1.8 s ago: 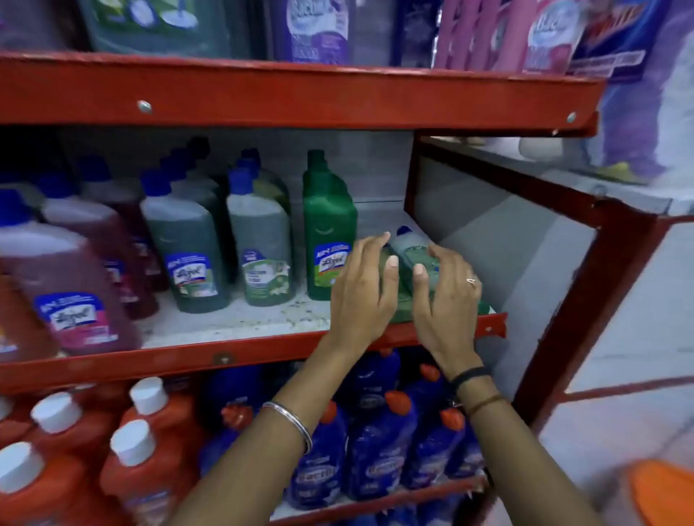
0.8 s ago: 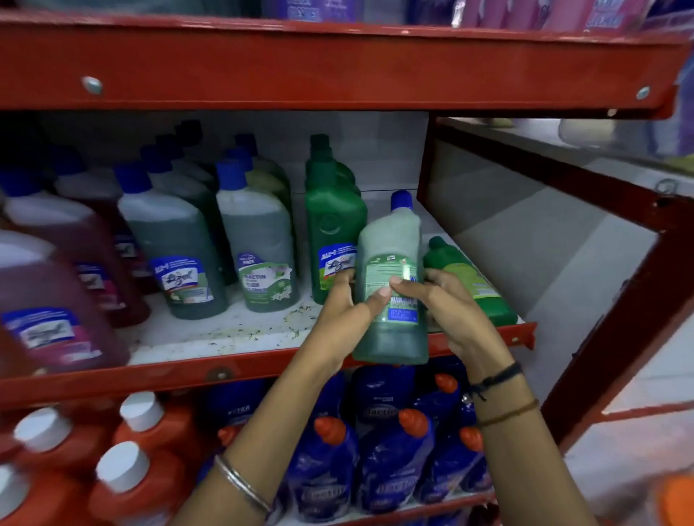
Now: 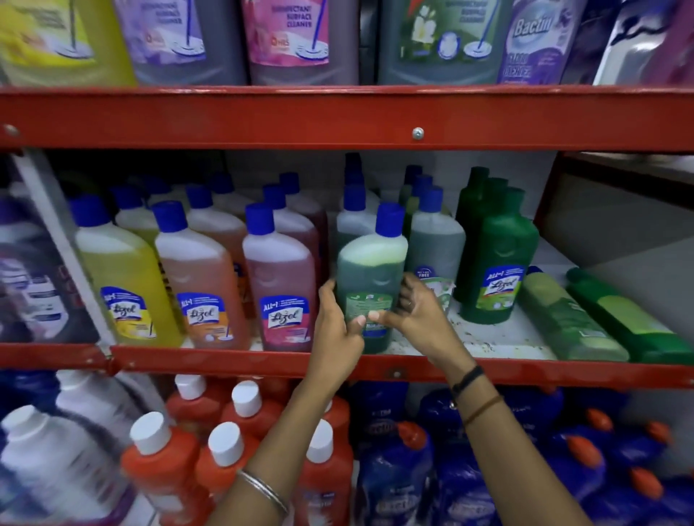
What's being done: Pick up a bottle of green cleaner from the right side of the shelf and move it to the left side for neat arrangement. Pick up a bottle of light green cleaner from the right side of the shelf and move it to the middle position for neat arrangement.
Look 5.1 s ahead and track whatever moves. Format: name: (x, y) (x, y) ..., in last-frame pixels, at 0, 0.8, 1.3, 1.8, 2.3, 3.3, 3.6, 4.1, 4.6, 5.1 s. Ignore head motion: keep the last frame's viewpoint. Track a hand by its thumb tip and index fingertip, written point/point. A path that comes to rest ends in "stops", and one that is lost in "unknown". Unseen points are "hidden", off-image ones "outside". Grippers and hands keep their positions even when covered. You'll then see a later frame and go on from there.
light green Bactin bottle with blue cap: (566, 320) (566, 320) (566, 320) (566, 320) (563, 308) (445, 277) (446, 282) (456, 279) (443, 283) (443, 285)
left hand: (363, 319)/(345, 276) (353, 351)/(356, 300) (360, 340)/(333, 285) (470, 323)/(464, 282) (567, 307)/(540, 314) (439, 328)/(416, 282) (432, 338)/(419, 297) (431, 344)/(438, 306) (436, 339)/(406, 286) (590, 307)/(589, 277)
right hand: (368, 315)/(380, 278) (358, 302)/(382, 283) (374, 308)/(374, 292) (514, 300)/(518, 298) (586, 312)/(590, 336) (440, 324)/(455, 286) (437, 316)/(462, 296) (438, 304)/(456, 272) (450, 307)/(445, 276) (608, 291)/(610, 285)

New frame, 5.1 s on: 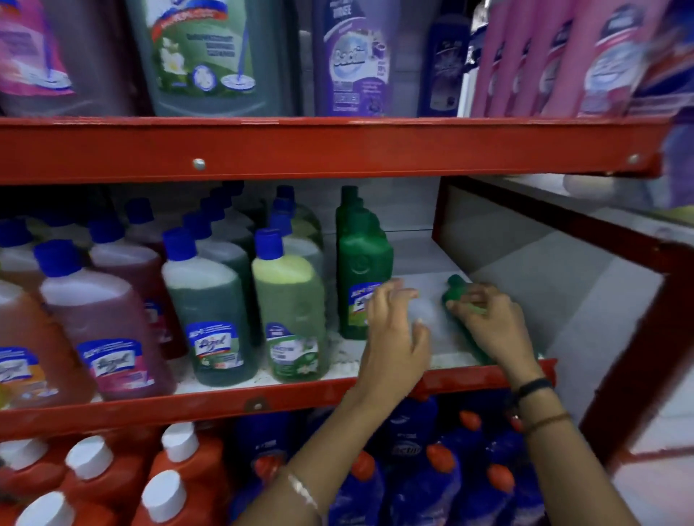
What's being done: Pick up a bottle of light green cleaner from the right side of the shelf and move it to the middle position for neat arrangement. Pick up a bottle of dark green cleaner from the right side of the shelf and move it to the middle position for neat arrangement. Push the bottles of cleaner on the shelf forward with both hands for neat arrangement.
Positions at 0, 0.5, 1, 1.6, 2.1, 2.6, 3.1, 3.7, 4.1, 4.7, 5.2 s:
dark green Lizol bottle with green cap: (475, 320) (476, 318) (412, 291) (377, 300) (373, 300) (378, 299) (378, 297) (375, 304) stops
left hand: (419, 321)/(418, 291) (476, 322)/(447, 315) (397, 327)/(378, 282) (371, 351)/(353, 323) (365, 375)/(357, 316) (359, 369)/(347, 311) (373, 331)/(346, 287) (371, 360)/(340, 303) (268, 342)/(254, 307) (274, 354)/(245, 316) (168, 353)/(149, 323)
right hand: (448, 301)/(453, 294) (482, 312)/(486, 323) (415, 324)/(426, 292) (378, 321)/(385, 312) (376, 321)/(388, 292) (391, 318)/(392, 293) (407, 308)/(393, 299) (407, 314)/(392, 319) (302, 360)/(321, 323) (308, 343)/(327, 311) (204, 379)/(228, 339)

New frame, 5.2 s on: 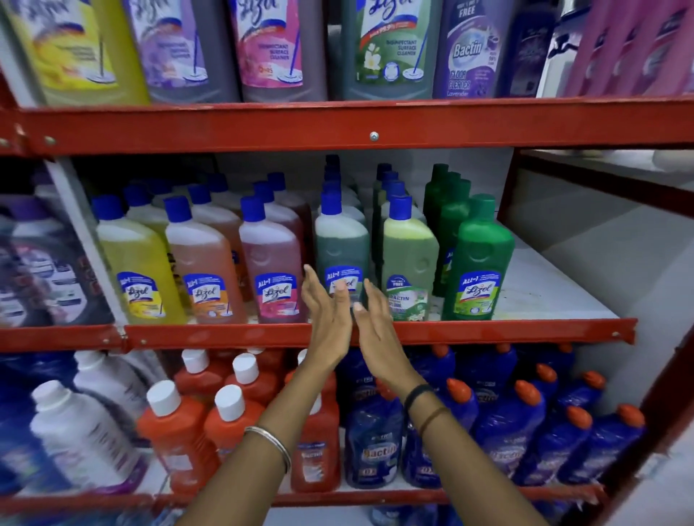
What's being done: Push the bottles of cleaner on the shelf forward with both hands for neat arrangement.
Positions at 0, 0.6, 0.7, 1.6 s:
left hand: (340, 278)/(310, 262) (333, 283)/(308, 263) (333, 287)/(310, 265) (261, 295)/(245, 275)
right hand: (356, 303)/(364, 279) (357, 290)/(368, 270) (356, 290)/(368, 271) (283, 305)/(298, 294)

